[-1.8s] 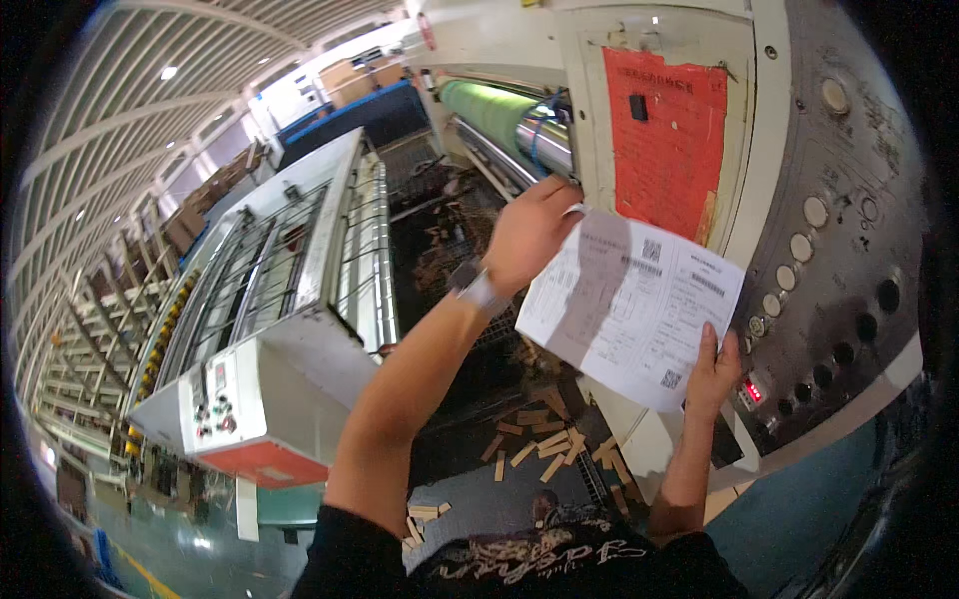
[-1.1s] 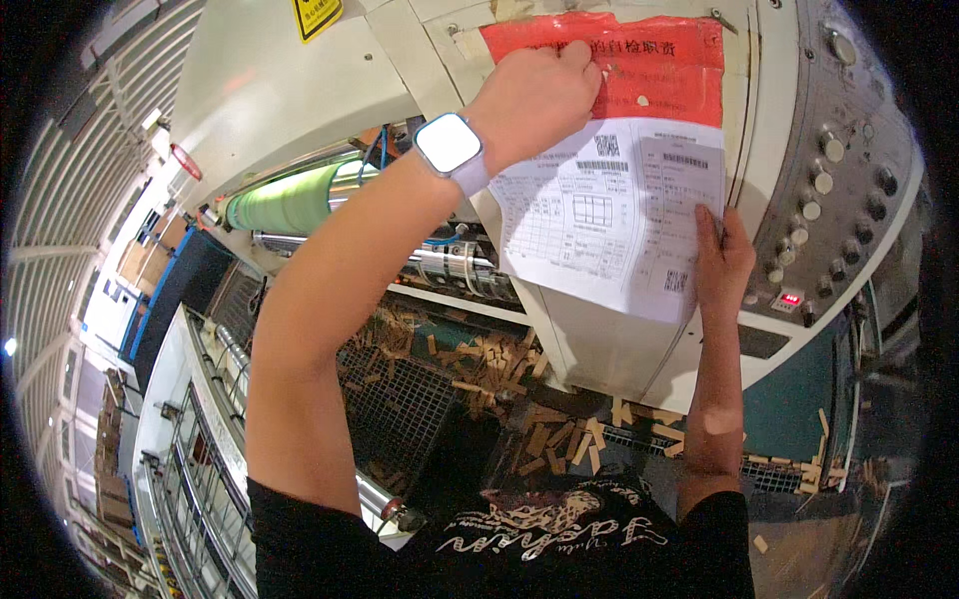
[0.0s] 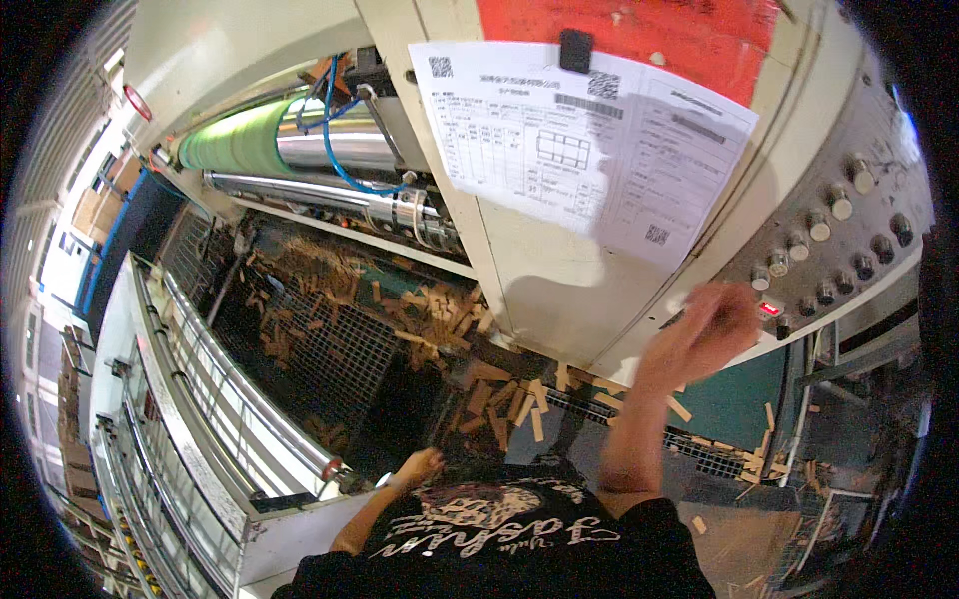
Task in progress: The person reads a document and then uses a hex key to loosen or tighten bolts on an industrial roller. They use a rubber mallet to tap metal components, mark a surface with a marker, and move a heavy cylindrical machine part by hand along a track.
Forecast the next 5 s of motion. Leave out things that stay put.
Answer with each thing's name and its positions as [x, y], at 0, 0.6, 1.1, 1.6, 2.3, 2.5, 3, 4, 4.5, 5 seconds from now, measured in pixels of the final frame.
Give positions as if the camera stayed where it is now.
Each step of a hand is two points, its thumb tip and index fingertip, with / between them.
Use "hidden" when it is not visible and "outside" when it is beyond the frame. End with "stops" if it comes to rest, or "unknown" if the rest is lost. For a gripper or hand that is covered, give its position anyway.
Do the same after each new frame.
left hand: [436, 449]/[439, 455] [434, 463]/[439, 464] [373, 430]/[374, 439] [294, 369]/[305, 377] [256, 358]/[262, 365] [251, 337]/[252, 338] [291, 328]/[294, 333] [281, 325]/[284, 326] [284, 329]/[288, 332] [287, 337]/[292, 343]
right hand: [712, 285]/[728, 277] [421, 427]/[426, 413] [384, 399]/[386, 389] [334, 319]/[344, 313] [309, 257]/[312, 259] [311, 223]/[316, 220] [348, 203]/[352, 204] [325, 194]/[328, 191] [330, 195]/[332, 190] [335, 193]/[341, 193]

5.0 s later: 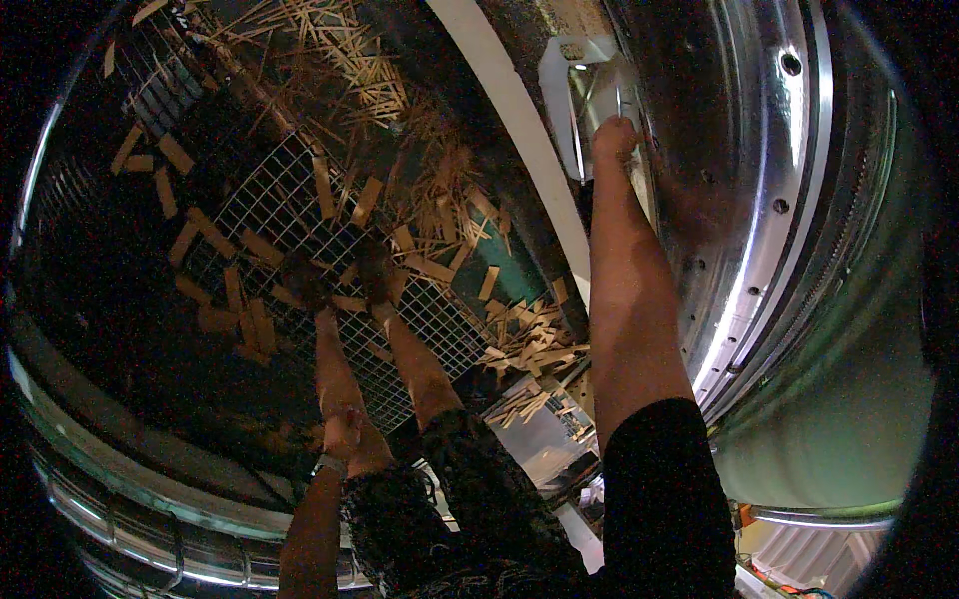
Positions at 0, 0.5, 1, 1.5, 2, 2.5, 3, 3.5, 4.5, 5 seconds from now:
long silver hex key: hidden hidden hidden [605, 100] [436, 243] [203, 350] hidden hidden hidden hidden
left hand: [360, 413]/[352, 403] [360, 416]/[355, 410] [359, 412]/[354, 407] [353, 407]/[347, 402] [345, 397]/[340, 392] [184, 362]/[182, 351] [54, 156]/[62, 155] unknown
right hand: [607, 112]/[612, 121] [606, 107]/[619, 116] [579, 100]/[585, 100] [591, 121]/[608, 119] [421, 252]/[441, 219] [179, 321]/[181, 316] unknown

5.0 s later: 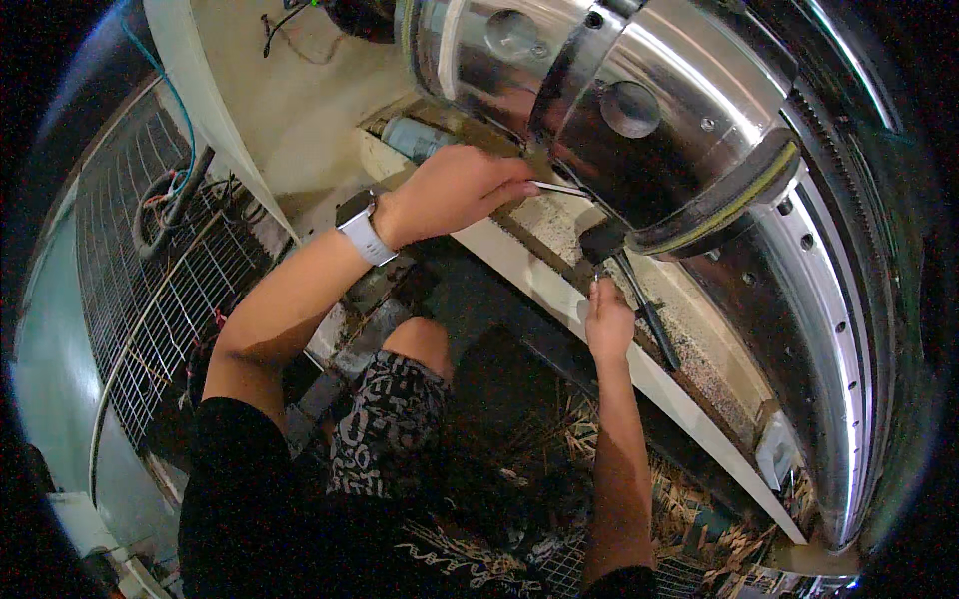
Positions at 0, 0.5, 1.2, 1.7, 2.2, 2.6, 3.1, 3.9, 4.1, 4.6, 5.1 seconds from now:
long silver hex key: [554, 189] [540, 184] [543, 189] [480, 159] [466, 155] [447, 143] [556, 198] [535, 214] [535, 189] [524, 194] [515, 183]
second silver hex key: [595, 279] [598, 278] [599, 277] [641, 315] hidden hidden hidden hidden hidden hidden hidden
left hand: [526, 192]/[514, 188] [515, 189]/[497, 185] [515, 192]/[499, 184] [449, 160]/[458, 149] [460, 162]/[432, 157] [432, 146]/[426, 135] [550, 228]/[561, 241] [550, 208]/[574, 198] [548, 194]/[568, 188] [564, 189]/[557, 180] [567, 194]/[560, 174]
right hand: [592, 285]/[599, 288] [591, 288]/[599, 289] [595, 285]/[601, 285] [663, 317]/[651, 314] [762, 416]/[759, 412] [679, 400]/[692, 399] [701, 407]/[713, 411] [700, 408]/[714, 410] [699, 409]/[712, 412] [696, 411]/[709, 414] [698, 412]/[709, 422]

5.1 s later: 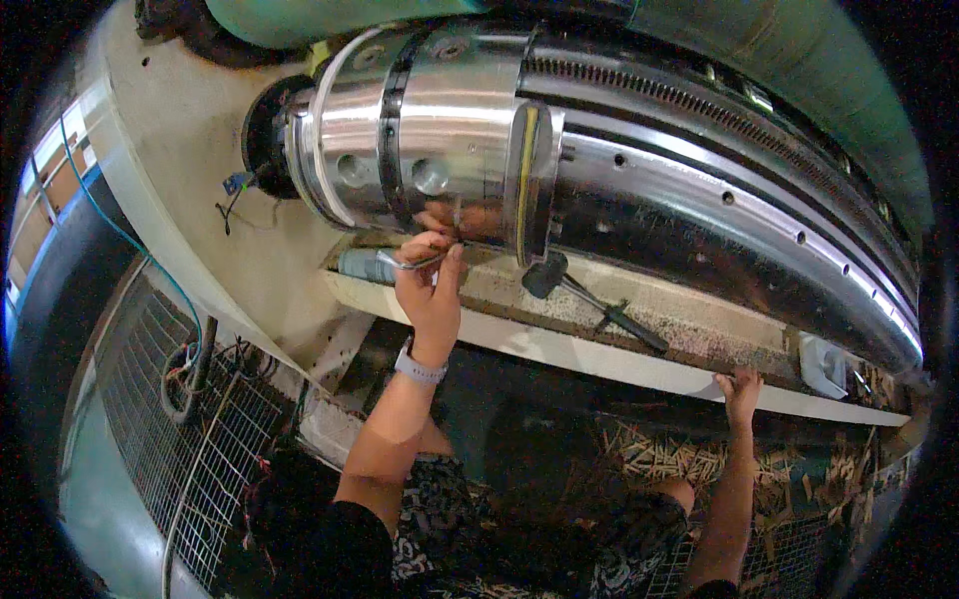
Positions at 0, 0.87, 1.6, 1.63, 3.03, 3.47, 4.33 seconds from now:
long silver hex key: [415, 262] [445, 250] [437, 251] [437, 251] [425, 238] [403, 234] [408, 241]
left hand: [457, 252]/[443, 240] [445, 260]/[431, 263] [428, 269]/[417, 277] [428, 269]/[416, 276] [423, 247]/[414, 247] [406, 240]/[386, 249] [414, 244]/[389, 257]

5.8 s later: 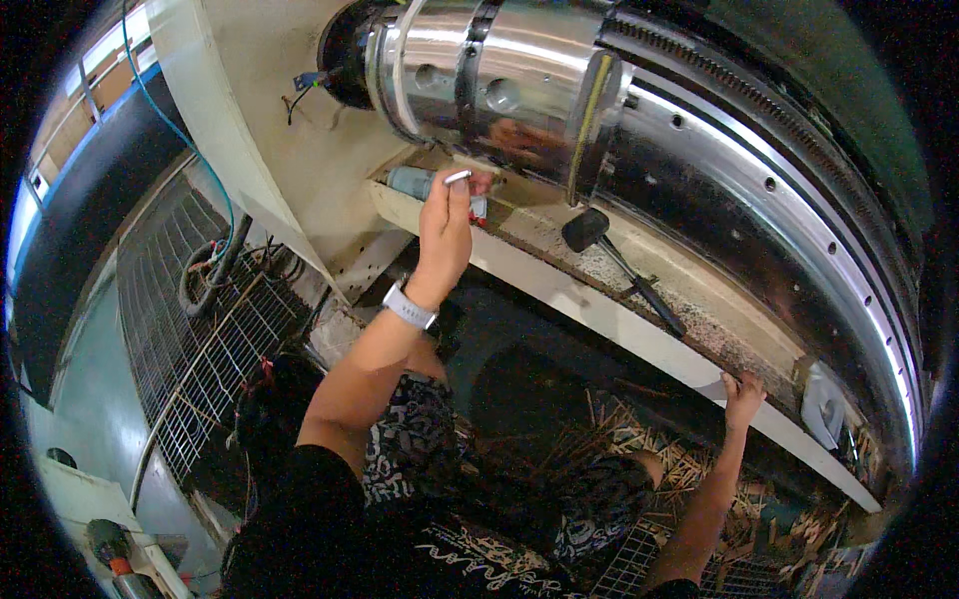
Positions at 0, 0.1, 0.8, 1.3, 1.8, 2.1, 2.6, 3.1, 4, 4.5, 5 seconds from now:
long silver hex key: [458, 177] [451, 163] [478, 168] [427, 184] [451, 154] [458, 161] [464, 161] [437, 159] [486, 168] [453, 152] [437, 160]
left hand: [462, 180]/[477, 178] [455, 167]/[471, 164] [482, 165]/[490, 151] [414, 169]/[435, 152] [414, 141]/[460, 132] [451, 154]/[471, 146] [455, 159]/[484, 144] [463, 159]/[471, 153] [507, 169]/[503, 163] [478, 173]/[481, 160] [426, 176]/[424, 167]

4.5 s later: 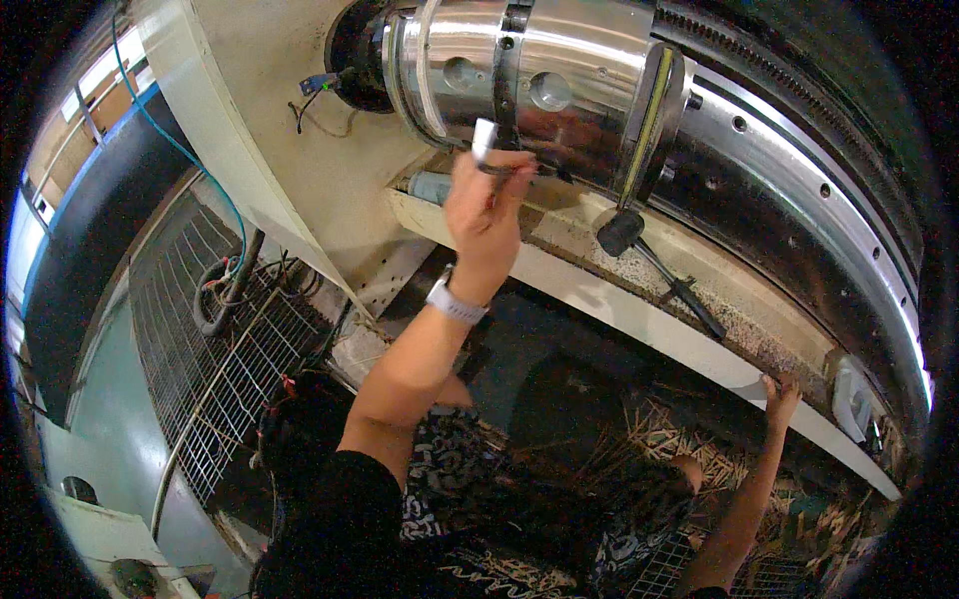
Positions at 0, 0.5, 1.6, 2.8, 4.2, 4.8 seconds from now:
long silver hex key: [489, 156] [464, 164] [445, 159] [425, 156] [443, 152] [430, 162]
left hand: [517, 179]/[521, 164] [452, 182]/[450, 173] [445, 172]/[446, 181] [430, 171]/[440, 171] [450, 153]/[459, 144] [465, 152]/[456, 139]

